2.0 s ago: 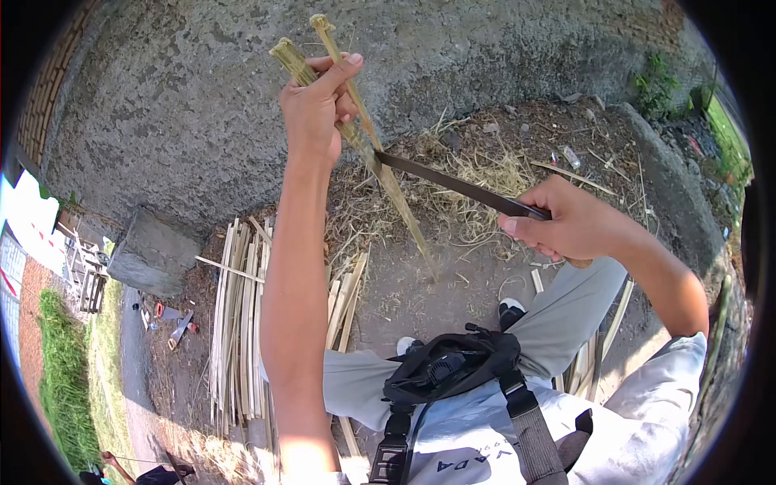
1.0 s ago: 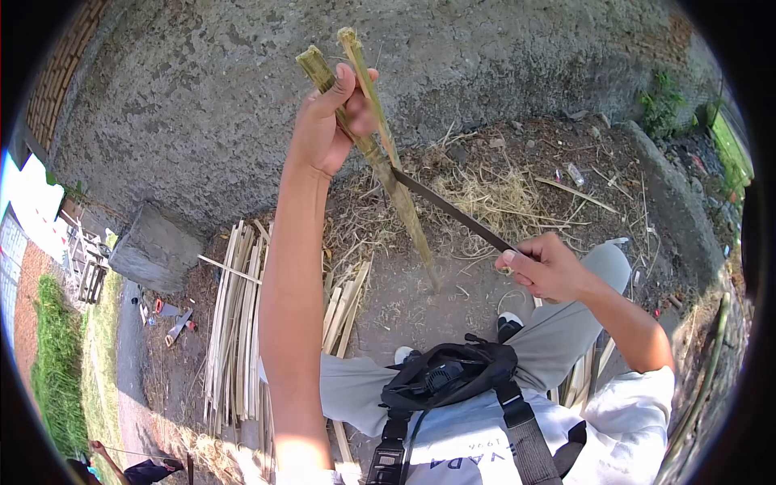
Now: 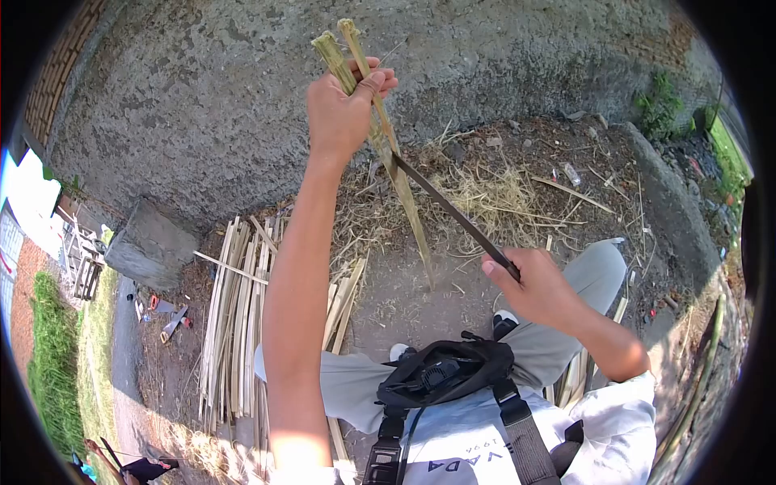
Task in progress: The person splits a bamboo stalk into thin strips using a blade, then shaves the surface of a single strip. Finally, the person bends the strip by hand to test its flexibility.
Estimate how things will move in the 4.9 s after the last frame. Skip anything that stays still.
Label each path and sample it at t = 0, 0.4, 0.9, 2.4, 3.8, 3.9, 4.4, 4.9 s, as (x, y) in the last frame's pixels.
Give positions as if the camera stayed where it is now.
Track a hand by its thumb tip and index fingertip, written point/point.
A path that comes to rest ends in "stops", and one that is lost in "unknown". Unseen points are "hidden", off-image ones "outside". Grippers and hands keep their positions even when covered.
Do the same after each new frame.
split bamboo stalk: (388, 158) (378, 167) (365, 162) (383, 173) (395, 170) (398, 170) (422, 184) (431, 177)
dark machete: (456, 215) (450, 213) (429, 201) (435, 199) (460, 191) (462, 190) (467, 207) (464, 193)
left hand: (379, 74)/(376, 67) (361, 78)/(362, 69) (330, 67)/(317, 72) (343, 68)/(331, 83) (372, 78)/(342, 81) (378, 75)/(346, 80) (404, 73)/(382, 75) (422, 77)/(382, 67)
right hand: (489, 267)/(503, 279) (488, 258)/(498, 269) (465, 233)/(471, 256) (463, 220)/(479, 251) (486, 206)/(501, 215) (491, 206)/(506, 213) (472, 239)/(498, 259) (488, 214)/(500, 219)

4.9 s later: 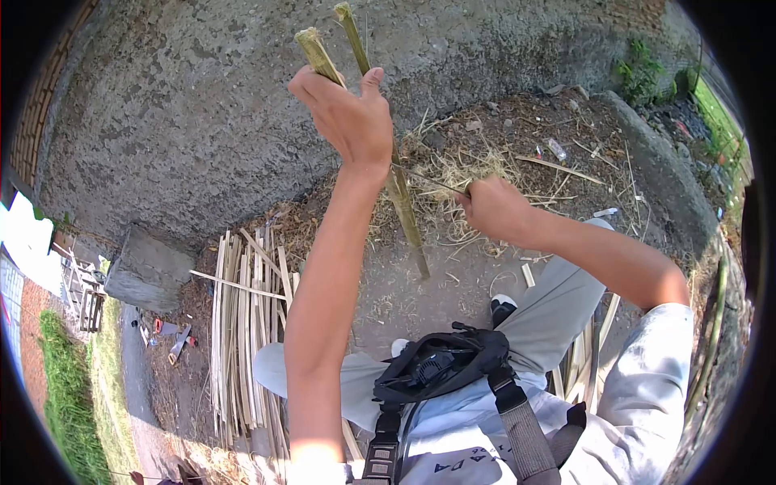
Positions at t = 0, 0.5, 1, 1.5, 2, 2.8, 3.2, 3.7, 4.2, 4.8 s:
split bamboo stalk: (394, 173) (390, 190) (389, 181) (380, 186) (370, 152) (354, 156) (358, 157) (367, 165) (364, 158) (360, 170)
dark machete: (436, 183) (432, 208) (428, 201) (426, 187) (416, 193) (408, 197) (415, 208) (437, 220) (425, 198) (416, 199)
left hand: (372, 73)/(328, 69) (371, 78)/(330, 71) (383, 83)/(345, 76) (361, 86)/(320, 88) (299, 71)/(345, 77) (283, 79)/(344, 102) (295, 80)/(347, 96) (304, 83)/(347, 93) (361, 109)/(354, 106) (346, 114)/(338, 116)
right hand: (464, 202)/(478, 206) (444, 236)/(470, 249) (441, 218)/(458, 234) (458, 204)/(469, 205) (450, 227)/(474, 235) (441, 231)/(467, 240) (437, 231)/(452, 259) (463, 239)/(476, 274) (443, 217)/(471, 232) (432, 215)/(463, 231)

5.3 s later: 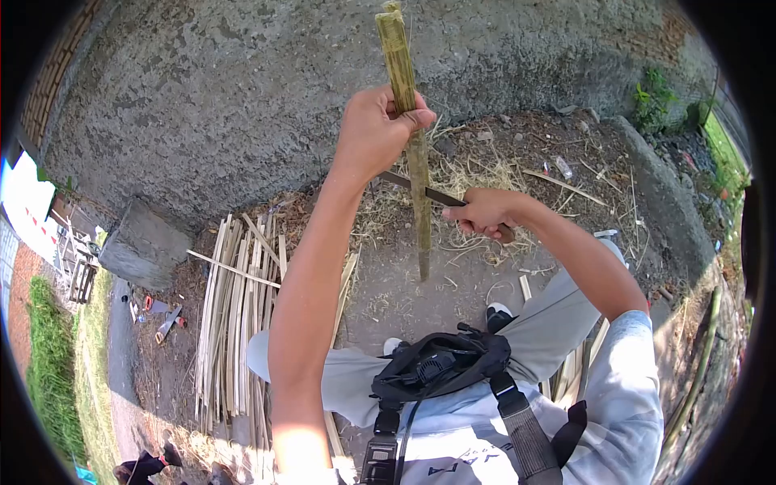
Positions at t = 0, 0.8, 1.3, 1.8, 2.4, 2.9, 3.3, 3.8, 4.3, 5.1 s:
split bamboo stalk: (416, 152) (418, 173) (400, 155) (385, 156) (388, 159) (401, 154) (408, 155) (394, 165) (391, 156) (415, 176)
dark machete: (439, 196) (435, 178) (424, 192) (433, 202) (469, 229) (477, 221) (448, 215) (445, 202) (440, 214) (429, 211)
left hand: (423, 114)/(419, 114) (417, 112)/(409, 112) (399, 105)/(385, 105) (374, 106)/(367, 106) (378, 104)/(371, 106) (400, 111)/(392, 108) (408, 95)/(397, 93) (385, 107)/(371, 106) (386, 103)/(376, 104) (423, 111)/(414, 109)
right hand: (446, 210)/(475, 227) (449, 185)/(458, 190) (433, 212)/(451, 222) (453, 231)/(479, 242) (504, 235)/(520, 265) (503, 223)/(513, 260) (464, 235)/(482, 250) (459, 212)/(479, 219) (465, 247)/(488, 251) (454, 227)/(458, 228)

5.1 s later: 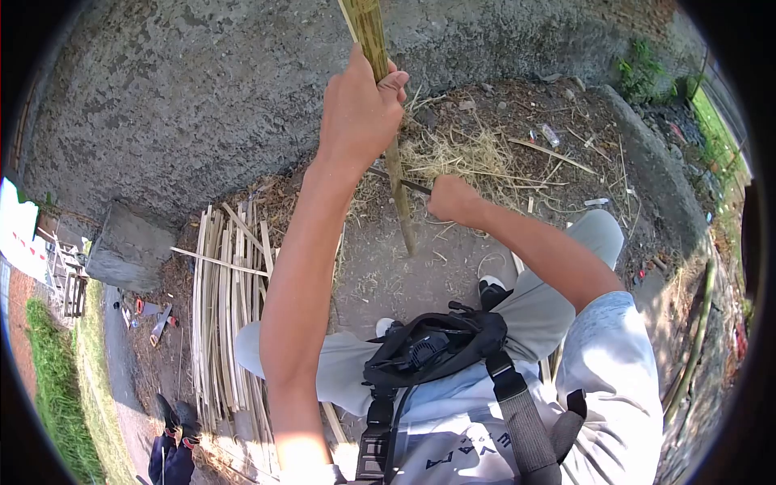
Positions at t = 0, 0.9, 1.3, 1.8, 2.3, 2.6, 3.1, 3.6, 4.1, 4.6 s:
split bamboo stalk: (393, 148) (385, 137) (386, 135) (348, 118) (343, 99) (384, 97) (373, 148) (376, 124) (360, 128) (372, 145)
dark machete: (412, 186) (411, 200) (417, 208) (411, 213) (412, 211) (408, 208) (402, 204) (417, 210) (417, 199) (401, 157)
left hand: (399, 75)/(388, 73) (380, 72)/(374, 77) (393, 92)/(388, 100) (340, 80)/(355, 99) (350, 101)/(355, 114) (397, 86)/(393, 100) (335, 68)/(348, 91) (359, 54)/(372, 79) (334, 54)/(350, 74) (356, 52)/(365, 76)
right hand: (440, 201)/(445, 201) (423, 231)/(442, 236) (423, 237)/(450, 235) (399, 228)/(416, 237) (419, 220)/(429, 225) (433, 196)/(435, 198) (414, 220)/(424, 220) (426, 235)/(442, 249) (433, 210)/(447, 223) (414, 166)/(426, 186)

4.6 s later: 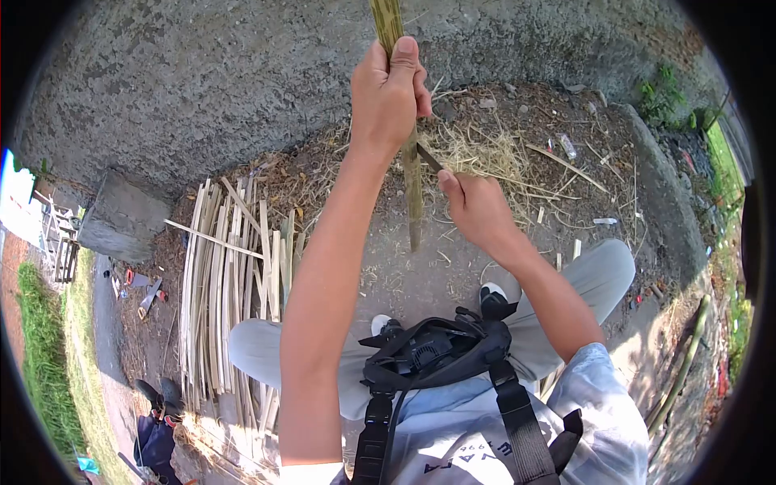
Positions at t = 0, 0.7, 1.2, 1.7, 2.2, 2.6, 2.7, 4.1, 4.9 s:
split bamboo stalk: (410, 150) (399, 163) (412, 165) (418, 163) (398, 171) (393, 172) (389, 167) (456, 55) (386, 145)
dark machete: (432, 161) (424, 152) (426, 222) (429, 222) (423, 218) (424, 227) (424, 227) (397, 201) (422, 239)
left hand: (407, 36)/(412, 66) (388, 31)/(401, 55) (404, 30)/(416, 55) (404, 37)/(406, 68) (368, 36)/(373, 59) (366, 49)/(370, 74) (361, 49)/(369, 74) (462, 59)/(451, 84) (352, 42)/(355, 73)
right hand: (446, 175)/(454, 197) (437, 165)/(449, 190) (431, 224)/(443, 240) (433, 239)/(448, 251) (437, 237)/(442, 234) (432, 253)/(443, 250) (420, 253)/(434, 252) (455, 206)/(457, 200) (425, 261)/(436, 267)

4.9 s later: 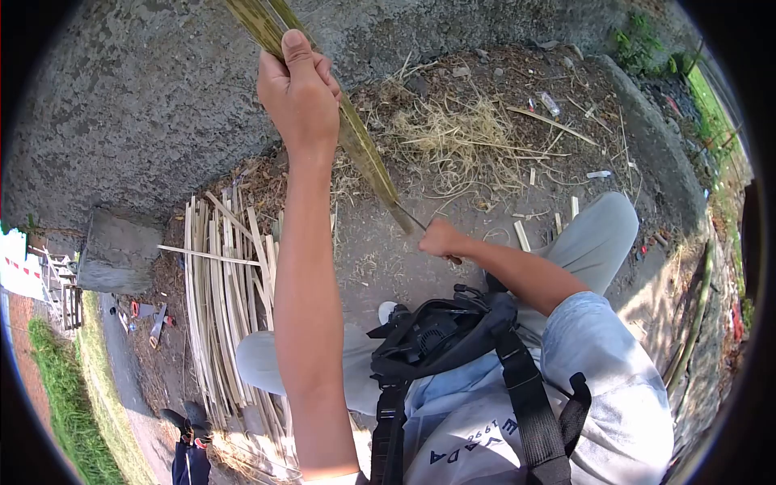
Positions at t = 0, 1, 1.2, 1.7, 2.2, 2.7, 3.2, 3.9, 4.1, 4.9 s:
split bamboo stalk: (352, 131) (352, 124) (333, 126) (332, 150) (314, 143) (319, 147) (322, 167) (328, 187) (319, 187) (350, 127)
dark machete: (413, 219) (408, 211) (405, 213) (404, 214) (409, 218) (418, 228) (423, 229) (425, 238) (429, 234) (430, 222)
left hand: (293, 29)/(305, 61) (308, 19)/(318, 40) (274, 29)/(286, 58) (258, 64)/(275, 94) (272, 80)/(267, 75) (287, 107)/(271, 63) (290, 140)/(259, 83) (291, 166)/(260, 102) (284, 164)/(253, 107) (340, 73)/(313, 45)
right hand: (420, 242)/(432, 246) (417, 223)/(428, 247) (417, 221)/(428, 245) (416, 224)/(434, 241) (418, 223)/(434, 241) (418, 241)/(428, 244) (422, 239)/(435, 246) (428, 261)/(442, 253) (431, 250)/(447, 251) (443, 242)/(450, 236)

